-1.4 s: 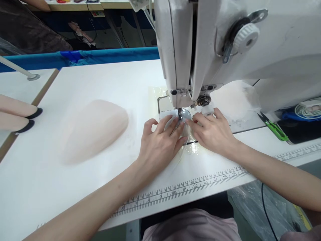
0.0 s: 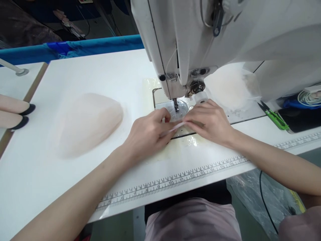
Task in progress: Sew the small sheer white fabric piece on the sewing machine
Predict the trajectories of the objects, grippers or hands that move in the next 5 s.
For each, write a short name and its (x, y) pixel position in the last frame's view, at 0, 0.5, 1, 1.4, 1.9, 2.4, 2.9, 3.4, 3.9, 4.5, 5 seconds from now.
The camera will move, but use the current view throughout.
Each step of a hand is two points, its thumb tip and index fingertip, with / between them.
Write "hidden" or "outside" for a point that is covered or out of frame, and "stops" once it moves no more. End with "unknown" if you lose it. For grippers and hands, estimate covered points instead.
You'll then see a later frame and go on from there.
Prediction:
small sheer white fabric piece: (177, 126) (179, 120) (178, 118) (178, 117) (178, 117) (178, 116) (177, 116) (174, 122) (172, 124) (178, 119) (178, 119)
left hand: (176, 128)/(178, 127) (173, 134)/(183, 125) (172, 123)/(181, 117) (169, 130)/(181, 122) (170, 126)/(180, 119) (171, 123)/(179, 116) (173, 124)/(179, 115) (167, 119)/(164, 118) (163, 119)/(174, 115) (170, 126)/(179, 116) (169, 125)/(179, 116)
right hand: (185, 121)/(183, 122) (189, 122)/(185, 128) (186, 115)/(181, 116) (189, 116)/(181, 118) (188, 115)/(182, 115) (190, 113)/(181, 112) (191, 114)/(181, 110) (189, 121)/(180, 126) (178, 131)/(179, 127) (184, 119)/(183, 111) (184, 119)/(182, 111)

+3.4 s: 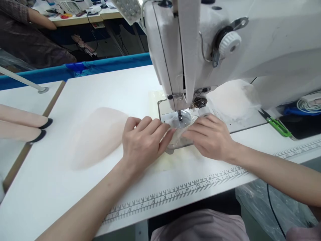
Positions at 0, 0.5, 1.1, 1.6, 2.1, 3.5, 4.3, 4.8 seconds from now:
small sheer white fabric piece: (180, 133) (178, 133) (183, 129) (183, 129) (182, 129) (181, 127) (180, 124) (180, 121)
left hand: (173, 129)/(170, 128) (168, 130)/(179, 125) (176, 136)/(184, 126) (174, 135)/(183, 126) (174, 134)/(185, 126) (173, 135)/(181, 126) (174, 128)/(179, 119) (173, 127)/(177, 115)
right hand: (193, 131)/(185, 136) (183, 141)/(184, 137) (188, 128)/(187, 120) (189, 129)/(187, 121) (193, 128)/(183, 127) (195, 127)/(188, 130) (192, 124)/(185, 124) (194, 125)/(185, 122)

